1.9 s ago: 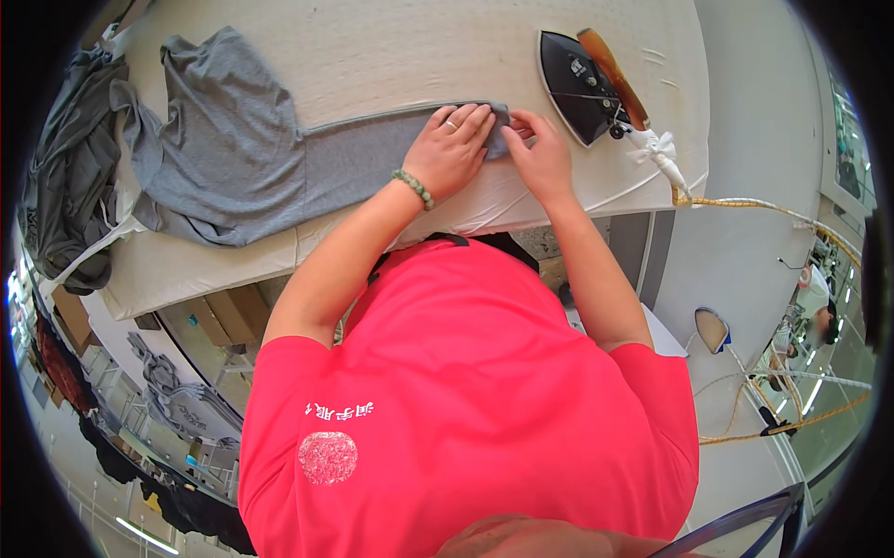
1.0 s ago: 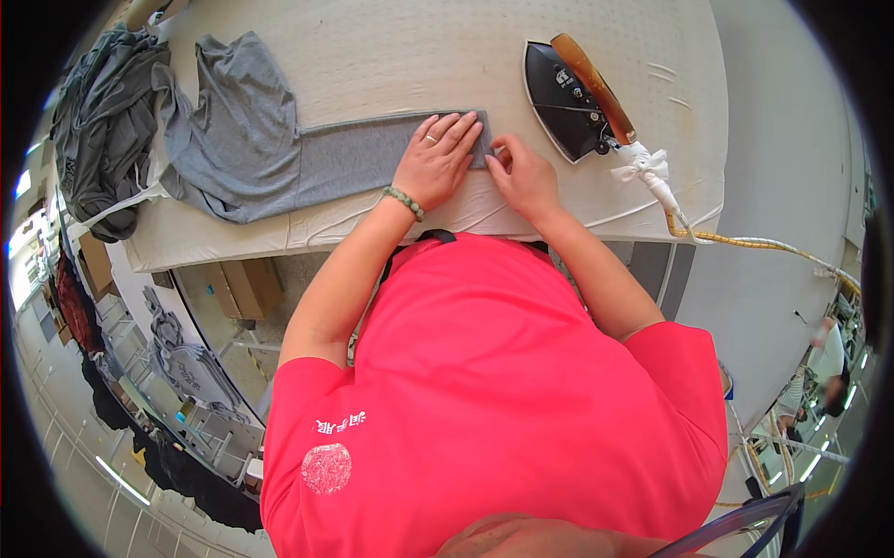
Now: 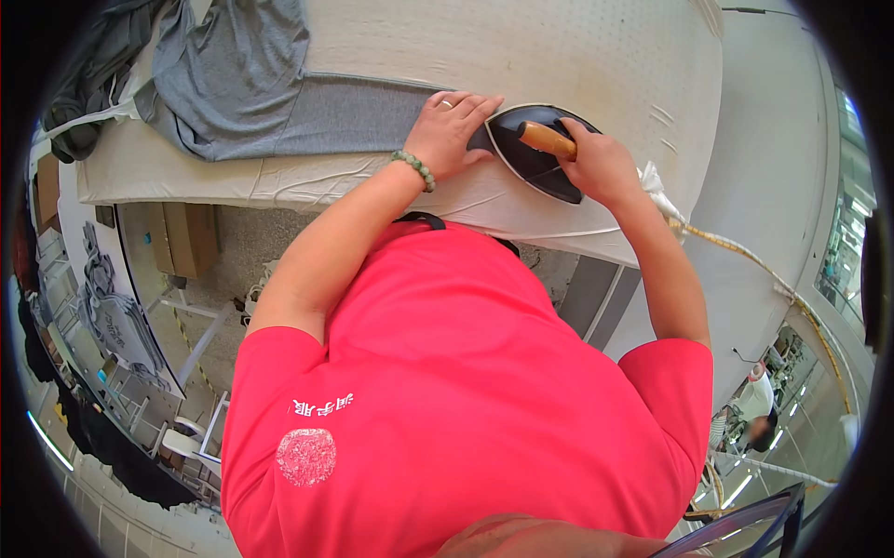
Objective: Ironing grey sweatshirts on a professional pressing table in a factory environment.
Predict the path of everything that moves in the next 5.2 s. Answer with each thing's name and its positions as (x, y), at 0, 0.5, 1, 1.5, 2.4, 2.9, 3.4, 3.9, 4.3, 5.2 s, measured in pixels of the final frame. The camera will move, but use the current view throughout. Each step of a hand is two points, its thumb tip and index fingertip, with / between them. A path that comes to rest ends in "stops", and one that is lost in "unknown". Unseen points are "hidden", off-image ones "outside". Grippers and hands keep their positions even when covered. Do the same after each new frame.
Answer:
grey hooded sweatshirt: (254, 91) (254, 88) (255, 95) (250, 88) (245, 94) (259, 84) (276, 66) (367, 127) (234, 116) (260, 132)
black steam iron with wooden handle: (545, 146) (520, 132) (518, 128) (514, 126) (346, 81) (577, 129) (609, 113) stops
left hand: (489, 151)/(498, 101) (438, 139)/(453, 104) (403, 100)/(417, 58) (356, 142)/(371, 114) (271, 161)/(268, 150) (181, 113)/(197, 109) (133, 145)/(168, 99) (205, 198)/(220, 174) (37, 238)/(46, 198) (308, 65)/(305, 59)
right hand: (563, 152)/(567, 121) (536, 139)/(542, 114) (535, 132)/(538, 104) (526, 135)/(528, 101) (357, 76)/(356, 63) (587, 119)/(601, 112) (585, 70)/(584, 61) (486, 84)/(490, 68) (506, 110)/(506, 95) (488, 151)/(505, 159)

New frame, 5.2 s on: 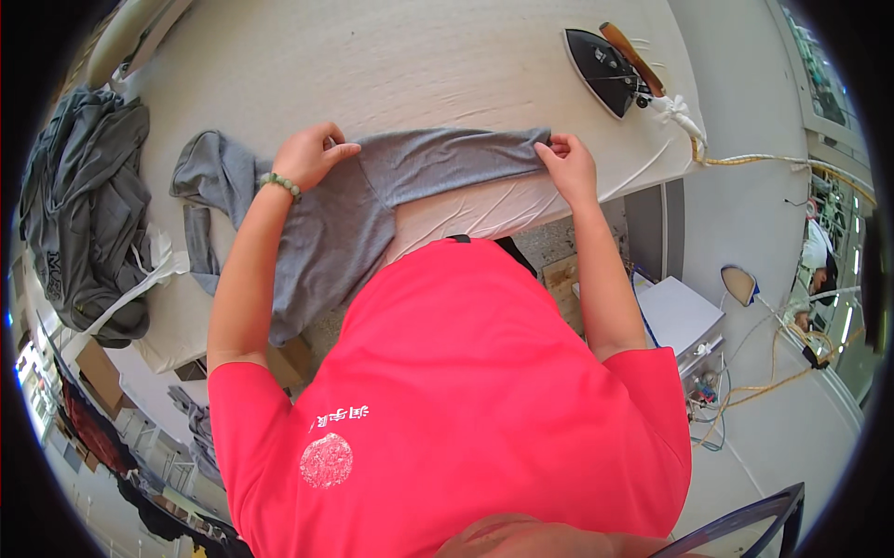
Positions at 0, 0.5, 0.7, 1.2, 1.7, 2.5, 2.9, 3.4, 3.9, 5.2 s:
grey hooded sweatshirt: (332, 223) (320, 229) (307, 209) (332, 211) (338, 203) (328, 208) (319, 210) (325, 223) (303, 212) (329, 196)
left hand: (348, 144)/(337, 140) (331, 162)/(321, 165) (301, 145)/(286, 145) (353, 144)/(342, 132) (350, 130)/(348, 122) (423, 207)/(422, 174) (254, 244)/(242, 234) (315, 171)/(318, 157) (390, 186)/(397, 161) (451, 165)/(451, 156)
right hand: (538, 144)/(551, 143) (524, 147)/(526, 133) (538, 129)/(538, 99) (540, 141)/(545, 121) (540, 136)/(542, 120) (439, 172)/(421, 149) (435, 164)/(426, 126) (428, 181)/(429, 140) (432, 177)/(429, 148) (532, 127)/(530, 108)

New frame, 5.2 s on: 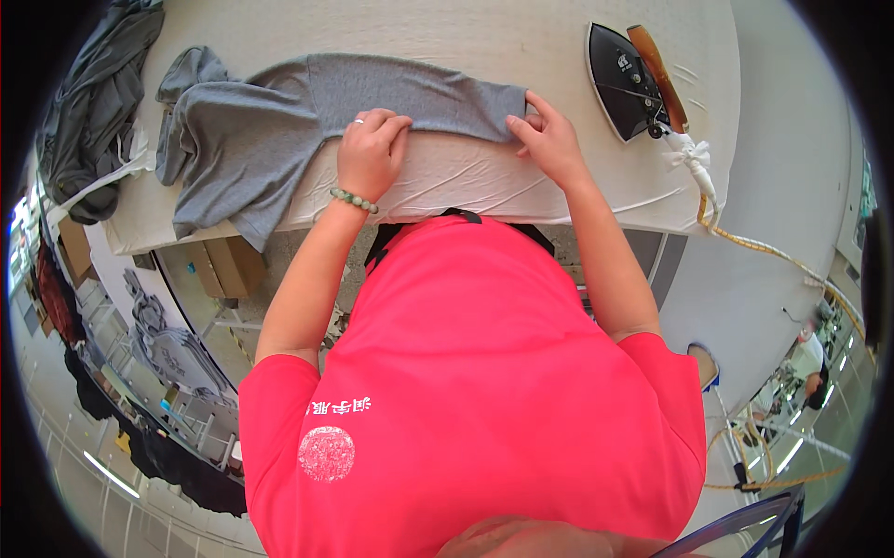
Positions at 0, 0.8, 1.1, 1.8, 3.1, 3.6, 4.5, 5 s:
grey hooded sweatshirt: (277, 133) (268, 140) (266, 140) (268, 140) (241, 156) (276, 143) (225, 58) (371, 156)
black steam iron with wooden handle: (631, 81) (631, 81) (631, 81) (606, 83) (352, 132) (481, 85) (621, 88) (621, 88)
left hand: (405, 130)/(408, 120) (491, 164)/(501, 142) (495, 167)/(506, 138) (505, 168)/(518, 136) (303, 176)/(299, 163) (192, 141)/(184, 138) (87, 153)/(91, 161) (307, 227)/(299, 220)
right hand: (513, 115)/(525, 96) (477, 98)/(449, 82) (515, 112)/(495, 92) (610, 72)/(621, 73) (365, 138)/(386, 116) (497, 75)/(528, 75) (588, 71)/(592, 57) (495, 146)/(494, 133)

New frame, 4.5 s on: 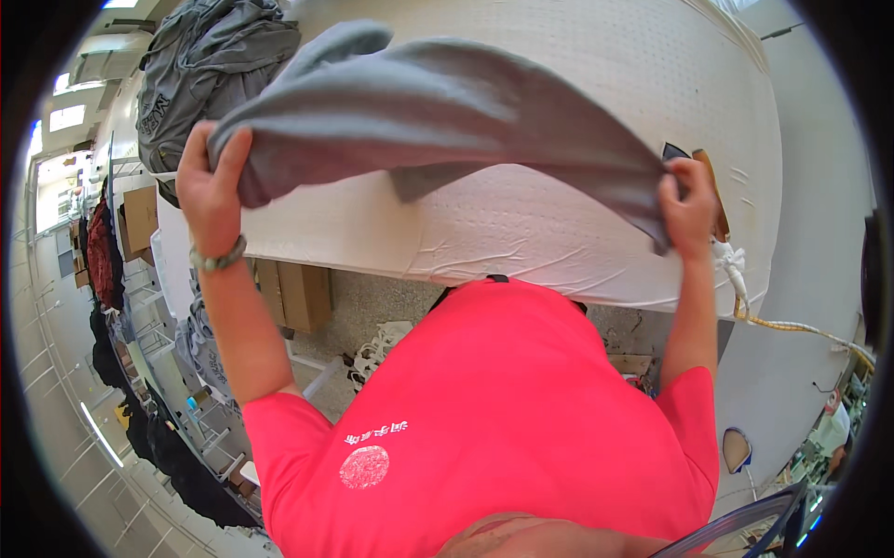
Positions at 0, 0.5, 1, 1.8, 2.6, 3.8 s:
grey hooded sweatshirt: (419, 112) (490, 228) (489, 230) (538, 233) (531, 232) (512, 220)
left hand: (253, 133)/(249, 143) (419, 278)/(410, 270) (428, 288)/(420, 282) (489, 314)/(488, 312) (435, 248)/(426, 241) (396, 304)/(388, 299)
right hand: (669, 179)/(672, 167) (592, 235)/(591, 224) (580, 218)/(585, 213) (661, 233)/(663, 229) (655, 225)/(658, 220) (591, 203)/(592, 198)

